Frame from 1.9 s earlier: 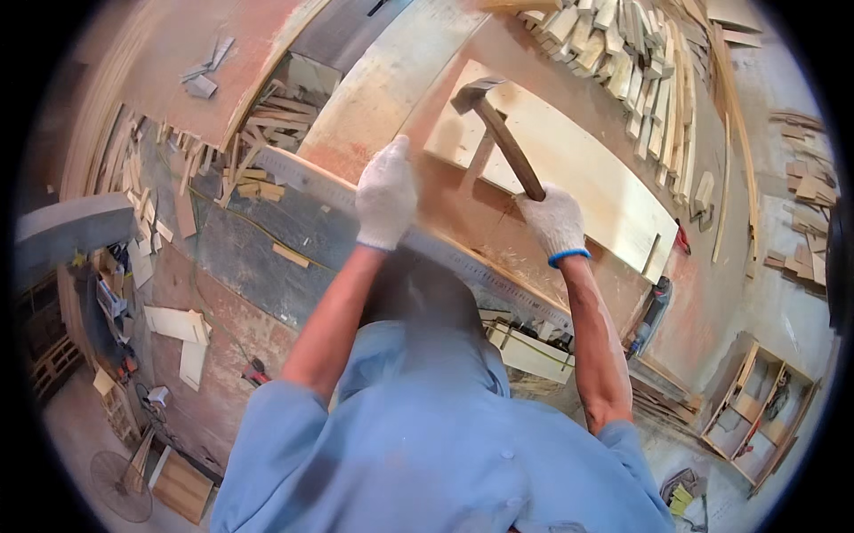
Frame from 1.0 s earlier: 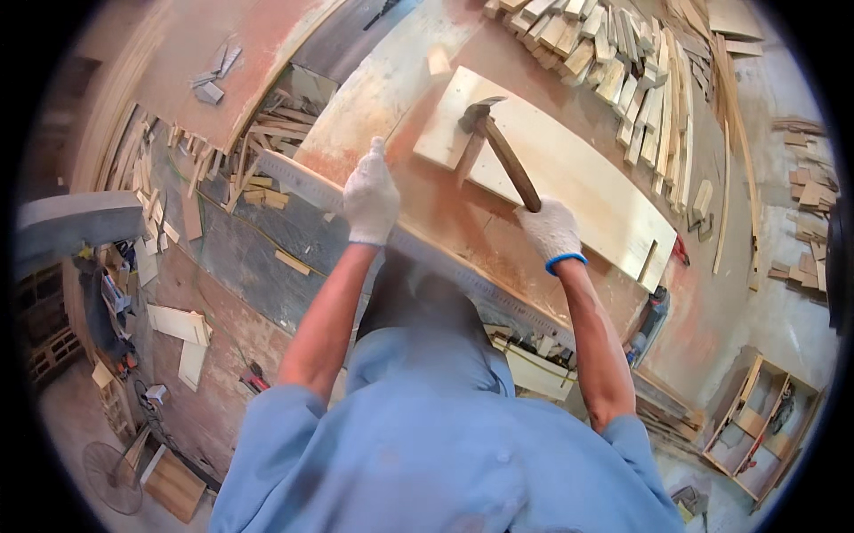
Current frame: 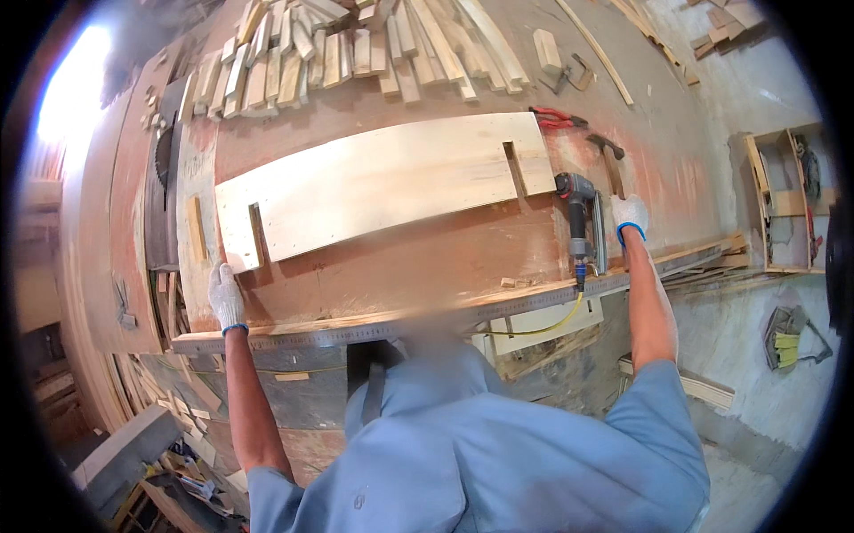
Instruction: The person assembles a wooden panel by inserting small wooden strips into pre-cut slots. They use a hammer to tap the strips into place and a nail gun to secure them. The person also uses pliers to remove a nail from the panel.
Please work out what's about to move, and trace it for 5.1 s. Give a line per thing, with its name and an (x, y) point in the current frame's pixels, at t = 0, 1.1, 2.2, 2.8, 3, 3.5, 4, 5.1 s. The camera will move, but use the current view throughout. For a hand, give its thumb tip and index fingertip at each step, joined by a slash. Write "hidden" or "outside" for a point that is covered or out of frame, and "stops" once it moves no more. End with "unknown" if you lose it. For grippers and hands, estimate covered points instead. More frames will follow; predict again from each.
claw hammer with wooden handle: (612, 171) hidden hidden (594, 200) stops
left hand: (223, 265)/(221, 261) (241, 371)/(254, 366) (254, 519)/(225, 515) (227, 374)/(203, 307) (379, 295)/(374, 268) (502, 297)/(509, 274) (421, 244)/(399, 221) (430, 247)/(418, 218)
right hand: (614, 194)/(625, 200) (520, 97)/(518, 103) (365, 324)/(375, 331) (423, 331)/(426, 338) (448, 324)/(450, 325) (457, 388)/(453, 394) (473, 357)/(474, 358) (501, 317)/(502, 315)

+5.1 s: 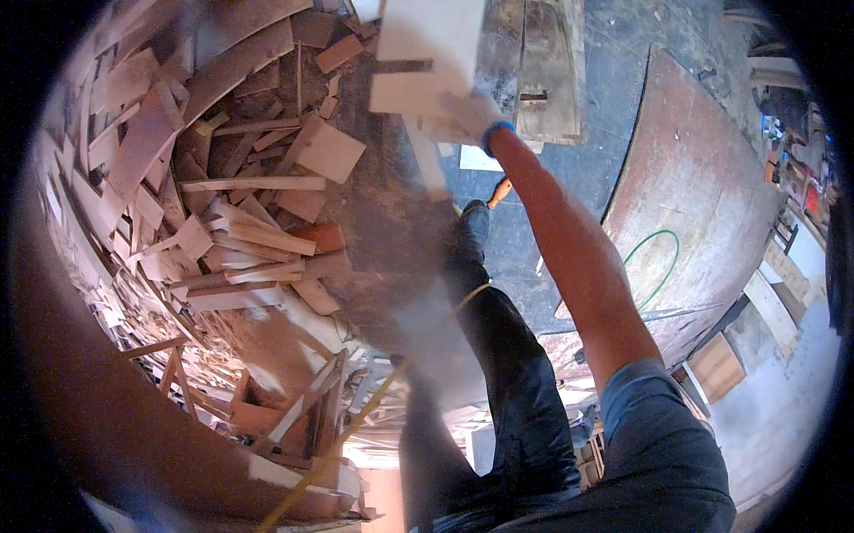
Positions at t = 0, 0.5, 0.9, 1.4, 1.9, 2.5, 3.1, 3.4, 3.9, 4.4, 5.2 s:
curved slotted plywood panel: (430, 33) hidden hidden outside hidden hidden hidden hidden hidden hidden hidden
left hand: (219, 462)/(198, 456) (249, 514)/(213, 498) (205, 500)/(181, 474) (240, 511)/(228, 485) (209, 515)/(174, 502) outside/(203, 532) outside outside outside outside/(179, 532) (148, 521)/(124, 506)
right hand: (439, 112)/(439, 103) (590, 526)/(546, 464) outside outside/(348, 518) outside/(300, 528) unknown

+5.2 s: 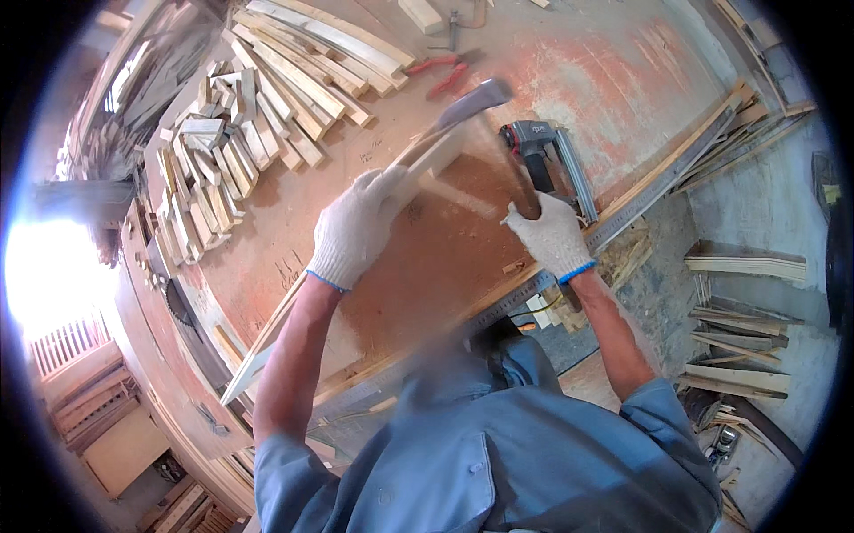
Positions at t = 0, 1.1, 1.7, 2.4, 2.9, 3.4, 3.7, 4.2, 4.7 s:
claw hammer with wooden handle: (504, 157) (497, 195) (489, 193) (496, 189) (518, 169) (562, 235) (530, 265) (473, 264) (431, 284)
curved slotted plywood panel: (358, 233) (393, 204) (364, 176) (376, 212) (374, 203) (344, 207) (278, 210) (212, 289) (270, 295)
left hand: (390, 204)/(400, 171) (386, 221)/(395, 197) (334, 169)/(334, 149) (379, 220)/(384, 185) (373, 200)/(368, 169) (317, 146)/(320, 126) (200, 119)/(212, 93) (109, 281)/(104, 264) (178, 365)/(179, 357)
right hand: (512, 206)/(521, 203) (499, 240)/(509, 253) (488, 244)/(498, 256) (492, 231)/(498, 242) (502, 208)/(504, 221) (537, 265)/(540, 282) (508, 298)/(509, 316) (467, 300)/(471, 302) (438, 322)/(445, 328)

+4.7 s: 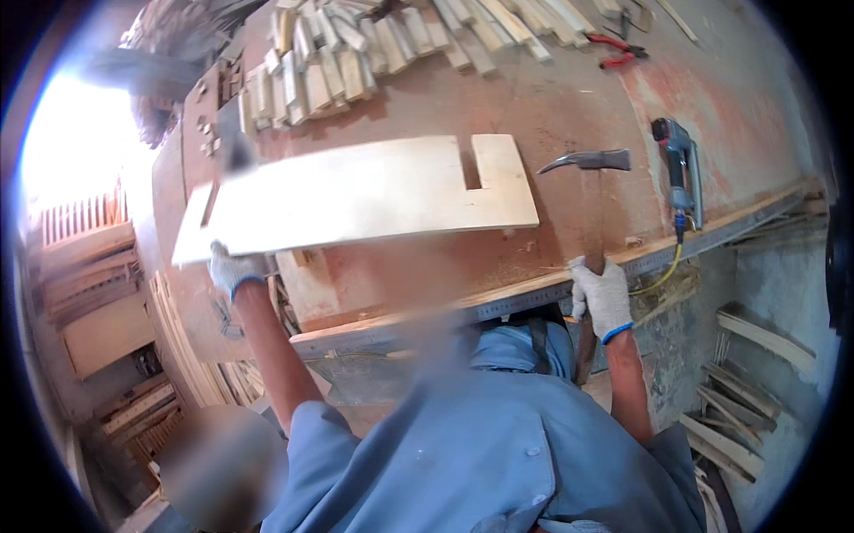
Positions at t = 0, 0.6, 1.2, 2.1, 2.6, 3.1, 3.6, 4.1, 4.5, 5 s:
claw hammer with wooden handle: (592, 224) (604, 220) (599, 216) (548, 155) (530, 120) (521, 101) (553, 125) (558, 138) (548, 129) (623, 166)
curved slotted plywood panel: (360, 193) (391, 193) (394, 188) (383, 151) (380, 149) (383, 134) (399, 146) (401, 137) (402, 140) (418, 168)
left hand: (219, 239)/(222, 230) (236, 254)/(244, 253) (235, 249)/(244, 251) (228, 195)/(233, 224) (229, 174)/(231, 203) (236, 162)/(237, 190) (307, 183)/(309, 147) (393, 147)/(407, 119) (390, 135)/(389, 128) (406, 171)/(406, 162)
right hand: (575, 266)/(576, 275) (581, 266)/(581, 269) (575, 254)/(585, 256) (536, 199)/(548, 212) (524, 161)/(534, 168) (516, 142)/(530, 152) (548, 179)/(563, 189) (554, 185)/(565, 195) (543, 167)/(554, 176) (588, 210)/(583, 218)

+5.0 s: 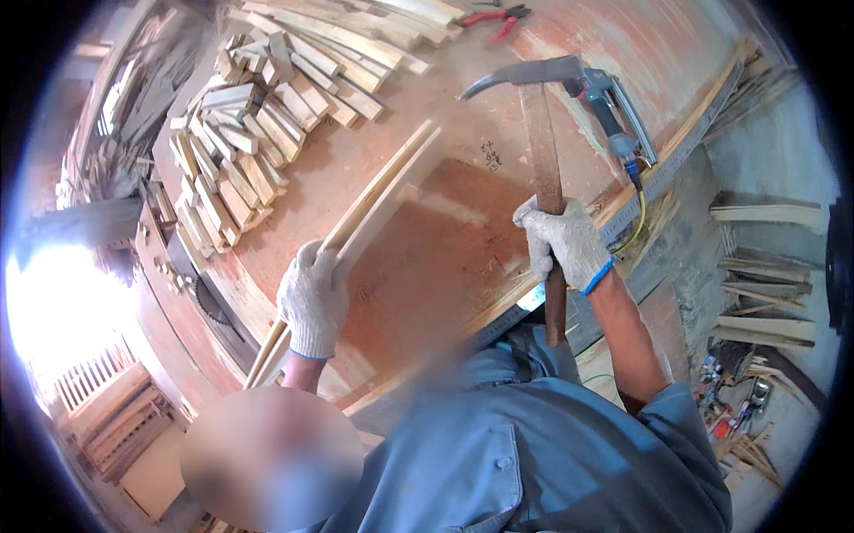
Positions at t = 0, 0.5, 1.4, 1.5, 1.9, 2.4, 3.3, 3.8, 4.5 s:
claw hammer with wooden handle: (542, 153) (499, 181) (487, 158) (484, 151) (514, 181) (497, 160) (505, 177) (487, 183) (509, 183)
curved slotted plywood panel: (347, 253) (347, 244) (334, 230) (328, 229) (341, 255) (333, 235) (336, 246) (346, 237) (342, 275)
left hand: (337, 262)/(333, 254) (339, 270)/(332, 262) (312, 247)/(306, 239) (311, 244)/(305, 238) (339, 262)/(329, 262) (317, 242)/(309, 238) (327, 250)/(321, 243) (304, 241)/(301, 236) (336, 296)/(330, 284)
right hand: (524, 218)/(523, 227) (490, 237)/(501, 253) (488, 209)/(499, 221) (487, 203)/(500, 214) (510, 226)/(522, 234) (500, 211)/(513, 221) (503, 226)/(513, 235) (485, 222)/(494, 230) (513, 241)/(520, 247)

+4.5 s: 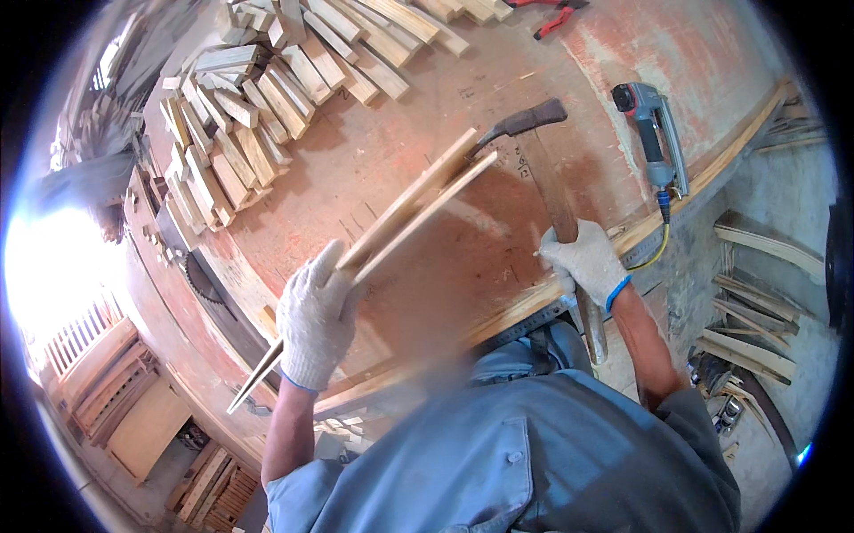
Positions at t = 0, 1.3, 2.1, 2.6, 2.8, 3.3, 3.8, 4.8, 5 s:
claw hammer with wooden handle: (548, 184) (614, 147) (455, 299) (376, 311) (353, 300) (354, 290) (391, 294) (479, 231) (552, 239)
curved slotted plywood panel: (360, 266) (313, 252) (380, 269) (354, 254) (345, 266) (344, 237) (347, 242) (387, 255) (397, 244)
left hand: (353, 289)/(347, 276) (304, 199)/(284, 210) (414, 96)/(387, 94) (327, 105)/(324, 106) (229, 187)/(247, 177) (324, 340)/(323, 331) (346, 344)/(340, 333) (330, 319)/(346, 320) (332, 306)/(353, 302)
right hand: (544, 245)/(550, 253) (568, 199)/(572, 217) (486, 341)/(490, 324) (447, 326)/(455, 316) (419, 311)/(425, 299) (407, 311)/(412, 295) (448, 313)/(454, 299) (469, 315)/(470, 318) (525, 313)/(522, 317)

